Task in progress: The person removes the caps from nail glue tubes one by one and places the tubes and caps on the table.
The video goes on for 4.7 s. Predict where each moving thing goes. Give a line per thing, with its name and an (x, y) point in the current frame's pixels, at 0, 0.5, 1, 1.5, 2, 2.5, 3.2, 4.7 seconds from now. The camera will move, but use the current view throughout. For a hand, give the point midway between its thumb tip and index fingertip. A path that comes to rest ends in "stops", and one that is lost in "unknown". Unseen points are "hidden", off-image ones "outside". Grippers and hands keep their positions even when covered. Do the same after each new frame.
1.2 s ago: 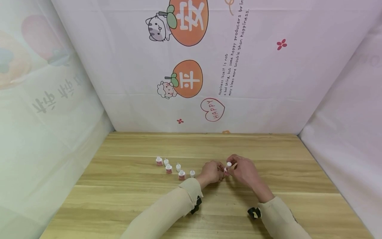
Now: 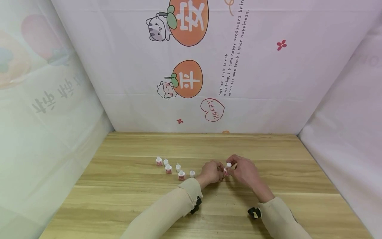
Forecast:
white nail glue cap with brush: (229, 165) (229, 164) (229, 165) (229, 165) (229, 165) (229, 162) (235, 158) (236, 164)
left hand: (228, 174) (227, 174) (229, 174) (228, 175) (229, 174) (228, 174) (228, 175) (222, 187)
right hand: (232, 166) (231, 166) (231, 166) (232, 166) (232, 166) (232, 162) (236, 158) (239, 165)

